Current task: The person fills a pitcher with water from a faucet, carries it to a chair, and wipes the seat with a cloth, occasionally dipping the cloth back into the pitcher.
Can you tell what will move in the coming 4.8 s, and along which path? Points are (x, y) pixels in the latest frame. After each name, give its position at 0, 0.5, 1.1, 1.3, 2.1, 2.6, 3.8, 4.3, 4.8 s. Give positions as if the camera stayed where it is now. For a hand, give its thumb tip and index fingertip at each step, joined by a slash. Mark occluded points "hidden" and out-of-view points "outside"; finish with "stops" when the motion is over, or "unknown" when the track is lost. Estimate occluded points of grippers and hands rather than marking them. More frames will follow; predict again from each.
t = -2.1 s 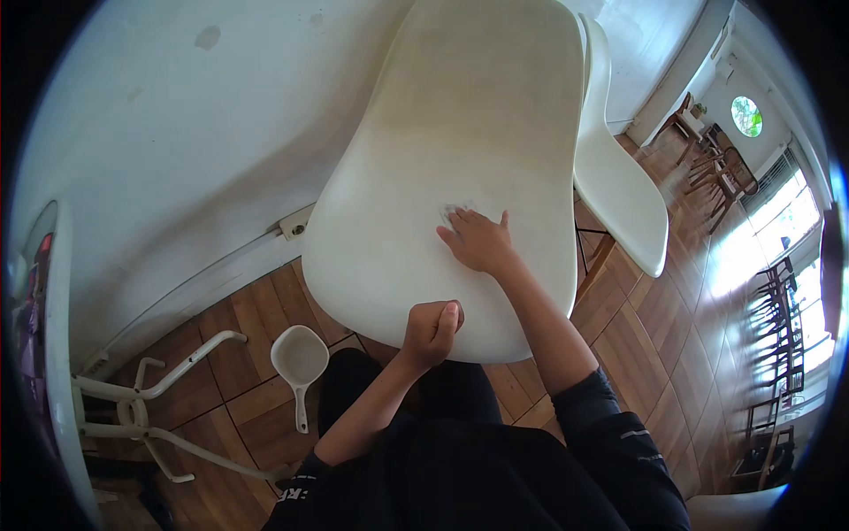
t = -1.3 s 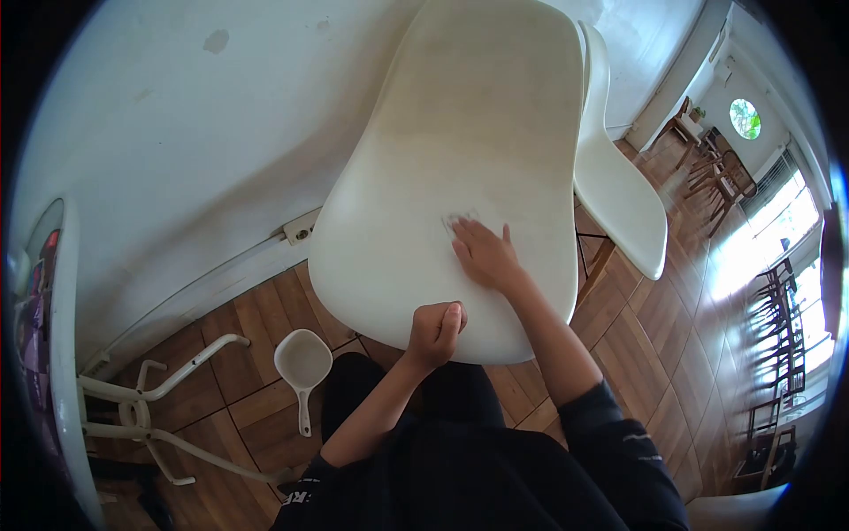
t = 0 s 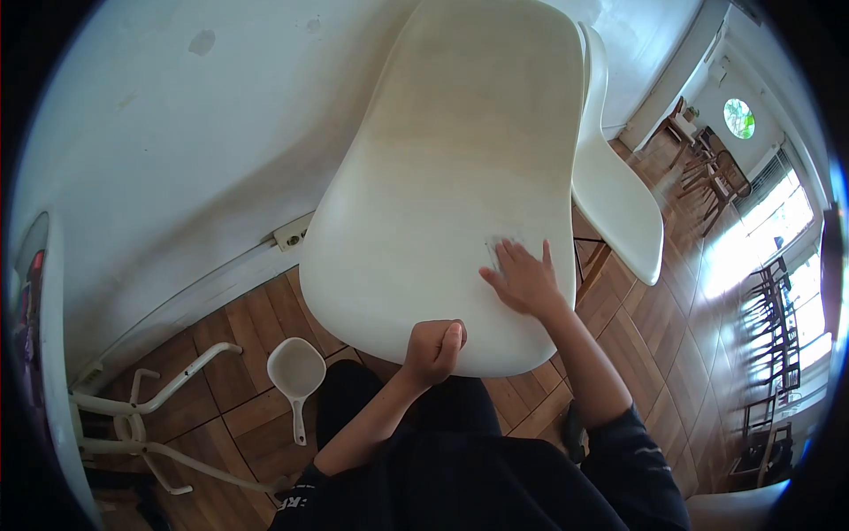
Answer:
small white cleaning cloth: (504, 252) (495, 214) (524, 218) (513, 188) (533, 235) (548, 272) (527, 208) (524, 243) (458, 177)
right hand: (482, 269)/(503, 238) (472, 230)/(491, 206) (499, 232)/(519, 209) (489, 208)/(507, 182) unknown

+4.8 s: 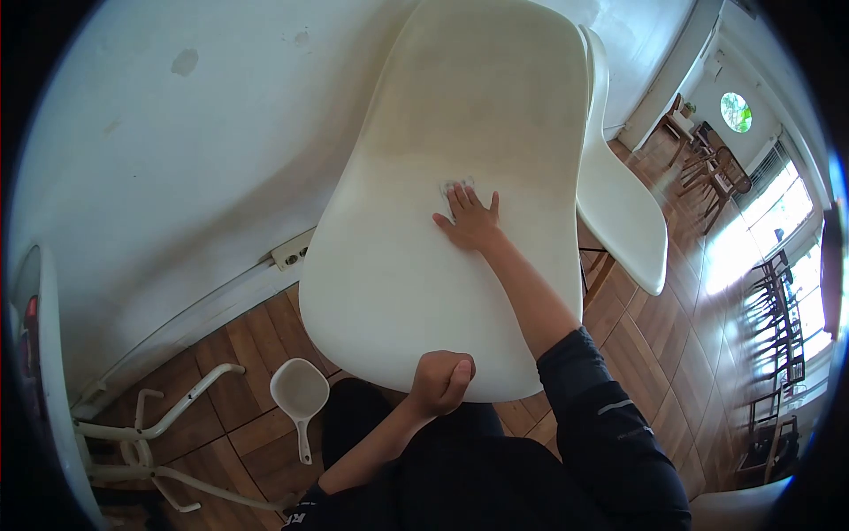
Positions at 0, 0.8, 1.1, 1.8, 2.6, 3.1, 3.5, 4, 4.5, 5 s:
small white cleaning cloth: (458, 192) (520, 216) (422, 179) (526, 221) (514, 217) (530, 333) (608, 349) (513, 228) (422, 166) (435, 237)
left hand: (467, 359)/(461, 379) (466, 357)/(461, 377) (465, 360)/(459, 382) (466, 355)/(462, 377) (467, 352)/(461, 372) (460, 438)/(450, 443) (367, 439)/(368, 445) (293, 284)/(295, 281) (312, 253)/(317, 274) (288, 294)/(306, 296)
right hand: (438, 214)/(454, 188) (495, 234)/(515, 211) (399, 202)/(418, 175) (516, 237)/(519, 217) (505, 232)/(505, 216) (535, 344)/(533, 341) (624, 359)/(616, 343) (535, 221)/(519, 210) (443, 152)/(427, 151) (464, 215)/(438, 213)

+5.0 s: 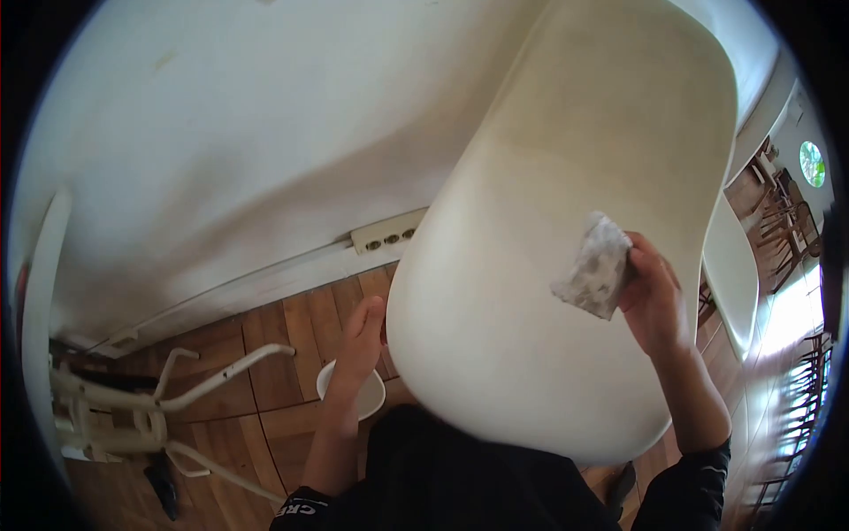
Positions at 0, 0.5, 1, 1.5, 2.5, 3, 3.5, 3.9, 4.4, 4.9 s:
small white cleaning cloth: (594, 267) (497, 501) (564, 477) (542, 460) (484, 428) (463, 415) (467, 408) hidden hidden hidden
white plastic pitcher with long handle: (350, 389) (352, 381) (367, 374) (421, 390) (471, 406) (462, 417) (467, 427) stops
left hand: (376, 294)/(398, 300) (352, 423)/(339, 404) (338, 413)/(347, 394) (365, 422)/(390, 407) (474, 464)/(468, 436) (477, 471)/(459, 445) (469, 482)/(459, 458) (464, 486)/(455, 464) (460, 480)/(456, 463) (474, 486)/(478, 471)
right hand: (636, 248)/(603, 237) (543, 487)/(513, 474) (596, 472)/(583, 460) (570, 450)/(560, 438) (465, 411)/(463, 391) (461, 406)/(457, 396) (453, 404)/(462, 395) (451, 391)/(449, 407) stops

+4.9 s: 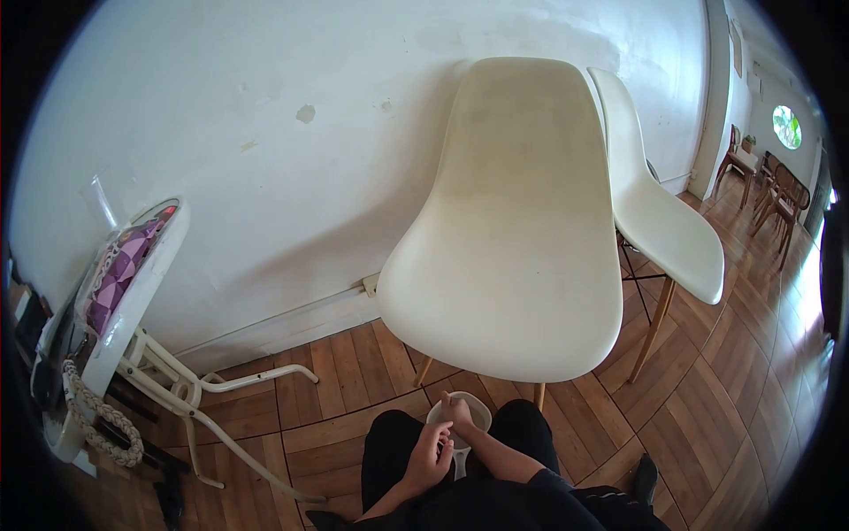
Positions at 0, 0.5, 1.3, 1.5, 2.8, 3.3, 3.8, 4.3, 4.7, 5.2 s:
small white cleaning cloth: hidden hidden (449, 405) (553, 418) (564, 240) (562, 260) (559, 285) (555, 315) (555, 284) (558, 253)
left hand: (451, 440)/(450, 421) (456, 440)/(461, 425) (482, 431)/(490, 416) (482, 414)/(492, 398) (526, 309)/(532, 324) stops
right hand: (441, 387)/(443, 406) (437, 387)/(439, 407) (440, 407)/(453, 394) (540, 417)/(545, 404) (541, 250)/(553, 229) (552, 350)/(567, 309) (544, 263)/(564, 241) (545, 347)/(553, 304) (550, 299)/(554, 279) (536, 260)/(551, 240)

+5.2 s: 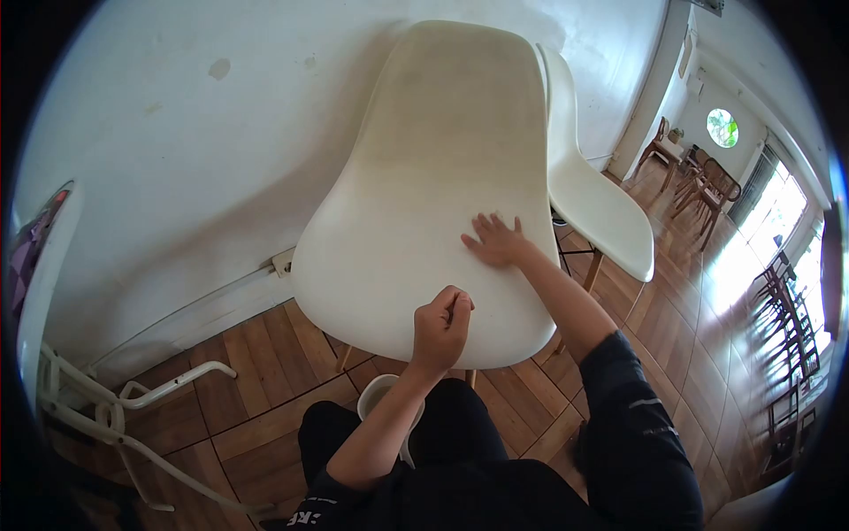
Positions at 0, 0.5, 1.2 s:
right hand: (465, 235)/(480, 213) (484, 316)/(490, 274) (473, 287)/(481, 257)

